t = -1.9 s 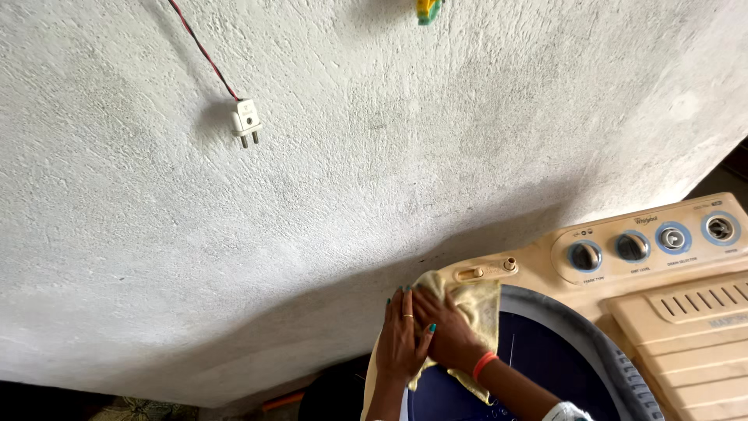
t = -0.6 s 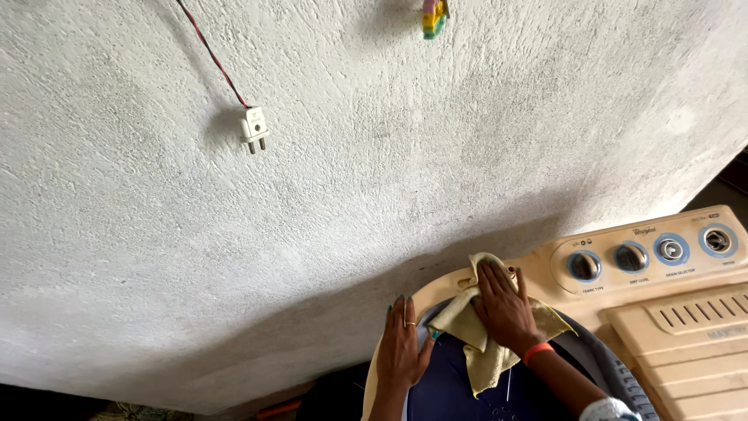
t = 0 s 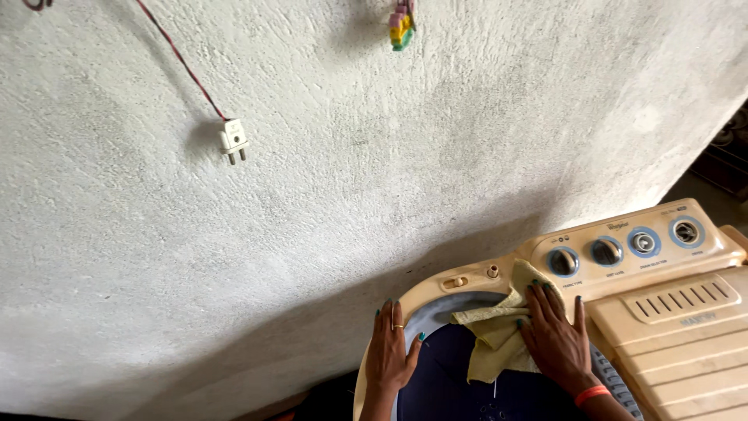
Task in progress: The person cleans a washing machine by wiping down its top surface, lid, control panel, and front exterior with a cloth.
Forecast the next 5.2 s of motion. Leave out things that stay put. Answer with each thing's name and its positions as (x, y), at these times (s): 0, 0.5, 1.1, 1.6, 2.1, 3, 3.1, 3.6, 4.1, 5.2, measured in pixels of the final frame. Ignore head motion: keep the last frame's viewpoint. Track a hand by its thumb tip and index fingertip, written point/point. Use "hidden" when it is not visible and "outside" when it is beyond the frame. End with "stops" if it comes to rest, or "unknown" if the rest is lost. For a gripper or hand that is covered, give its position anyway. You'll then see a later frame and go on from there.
pale yellow cloth: (512, 326) (509, 314) (507, 311) (517, 316) (504, 333) (488, 324) (498, 329) (527, 316) (536, 296) (495, 348)
right hand: (523, 324)/(530, 286) (489, 298)/(503, 258) (490, 286)/(501, 252) (495, 316)/(506, 274) (471, 339)/(481, 290) (444, 316)/(446, 272) (466, 320)/(468, 282) (509, 289)/(510, 261) (513, 264)/(522, 229) (480, 389)/(472, 354)

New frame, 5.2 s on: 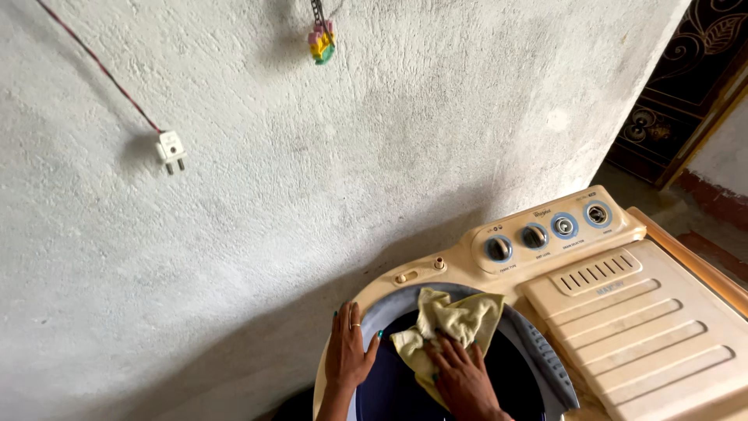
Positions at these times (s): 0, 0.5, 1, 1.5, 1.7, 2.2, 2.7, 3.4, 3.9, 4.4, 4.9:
pale yellow cloth: (449, 337) (454, 405) (432, 410) (430, 388) (424, 371) (432, 384) outside (409, 374) (468, 342) outside (415, 412)
left hand: (378, 333)/(352, 303) (431, 401)/(424, 388) (370, 389)/(358, 373) (432, 393)/(409, 355) (427, 371)/(407, 334) (436, 386)/(406, 351) outside/(400, 408) outside/(373, 405) outside/(377, 410) outside/(378, 413) outside/(373, 402)
right hand: (438, 378)/(429, 346) outside/(451, 415) outside/(467, 395) (437, 395)/(445, 348) (426, 372)/(434, 329) (444, 396)/(450, 348) outside/(434, 394) (379, 404)/(364, 369) (449, 367)/(436, 332) outside outside/(365, 417)

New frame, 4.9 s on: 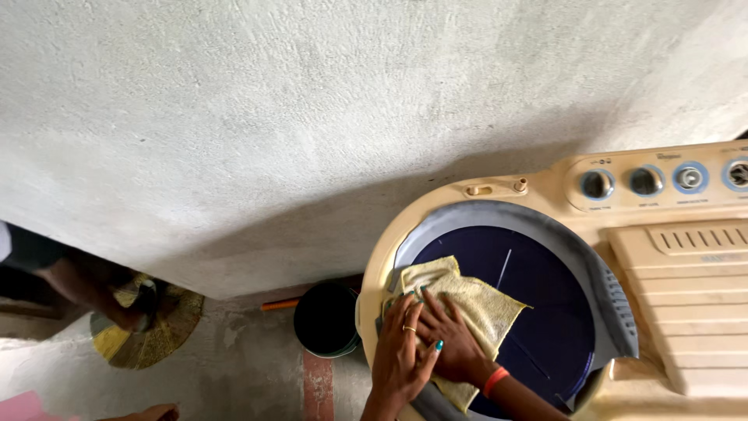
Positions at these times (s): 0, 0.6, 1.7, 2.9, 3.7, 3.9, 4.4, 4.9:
pale yellow cloth: (451, 322) (446, 289) (457, 356) (473, 336) (527, 277) (536, 302) (472, 336) (481, 264)
left hand: (439, 341)/(414, 299) (437, 339)/(414, 299) (435, 343)/(418, 304) (430, 341)/(415, 310) (444, 351)/(419, 323) (444, 353)/(418, 325) (450, 357)/(424, 322) (450, 350)/(423, 322)
right hand: (410, 350)/(400, 310) (411, 310)/(406, 272) (387, 400)/(401, 335) (424, 362)/(420, 322) (510, 301)/(505, 264) (512, 353)/(504, 307) (436, 374)/(425, 332) (453, 294)/(445, 257)

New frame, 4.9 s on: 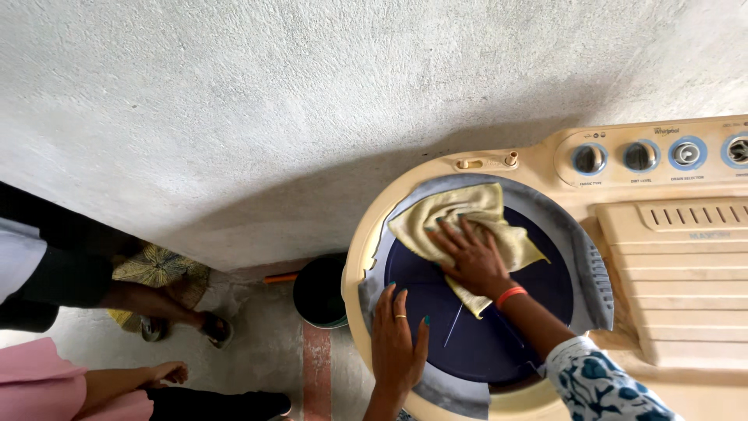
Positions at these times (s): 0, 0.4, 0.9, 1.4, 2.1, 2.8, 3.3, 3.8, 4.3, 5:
pale yellow cloth: (465, 237) (518, 260) (496, 312) (489, 319) (498, 307) (555, 412) (566, 411) (692, 415) outside outside
left hand: (425, 318)/(401, 291) (423, 323)/(401, 295) (423, 328)/(402, 298) (477, 336)/(455, 298) (491, 320)/(472, 284) outside/(513, 389) outside/(520, 388) outside/(644, 376) outside outside/(660, 408)
right hand: (435, 267)/(430, 231) (497, 299)/(492, 256) (449, 355)/(450, 305) (488, 334)/(494, 289) (503, 327)/(500, 291) outside/(562, 391) outside/(556, 380) outside/(682, 378) outside outside/(695, 400)

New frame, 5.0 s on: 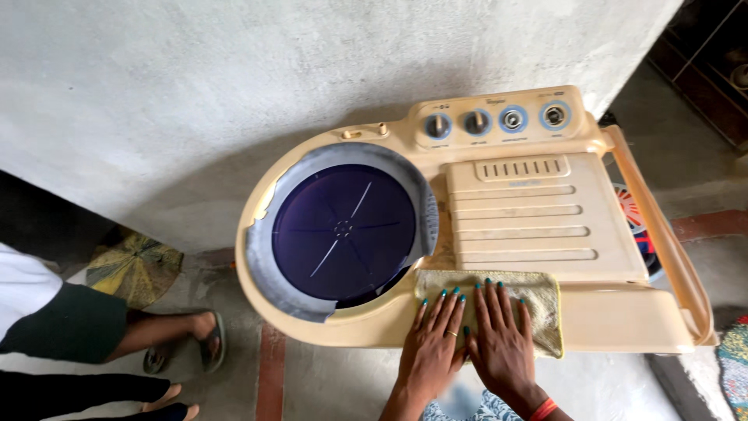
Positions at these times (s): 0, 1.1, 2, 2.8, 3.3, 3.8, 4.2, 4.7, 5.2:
pale yellow cloth: (489, 309) (444, 315) (584, 297) (587, 302) (553, 300) (537, 276) (520, 255) (514, 252) (547, 261)
left hand: (470, 349)/(459, 297) (442, 324)/(419, 287) (588, 284)/(563, 242) (594, 309)/(569, 262) (543, 292)/(515, 256) (517, 256)/(492, 227) (499, 227)/(478, 200) (497, 233)/(474, 203) (550, 258)/(509, 223)
right hand: (467, 331)/(481, 287) (431, 337)/(430, 290) (583, 290)/(589, 249) (575, 316)/(593, 273) (537, 303)/(538, 258) (514, 263)/(507, 227) (494, 233)/(490, 202) (496, 238)/(493, 203) (543, 273)/(536, 233)

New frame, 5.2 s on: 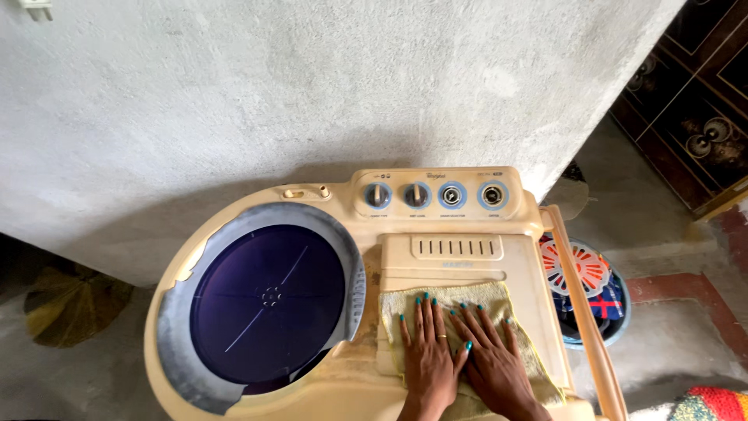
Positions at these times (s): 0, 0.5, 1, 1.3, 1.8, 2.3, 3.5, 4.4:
pale yellow cloth: (465, 346) (493, 321) (478, 289) (473, 287) (473, 316) (454, 332) (446, 295) (482, 340)
left hand: (469, 343)/(432, 301) (490, 317)/(465, 279) (468, 270)/(450, 239) (464, 258)/(447, 228) (458, 310)/(440, 276) (430, 321)/(406, 292) (433, 271)/(407, 245) (477, 340)/(453, 304)
right hand: (462, 357)/(458, 314) (487, 327)/(485, 284) (466, 274)/(461, 243) (465, 260)/(461, 230) (456, 316)/(454, 275) (426, 337)/(418, 298) (426, 282)/(421, 245) (470, 359)/(469, 313)

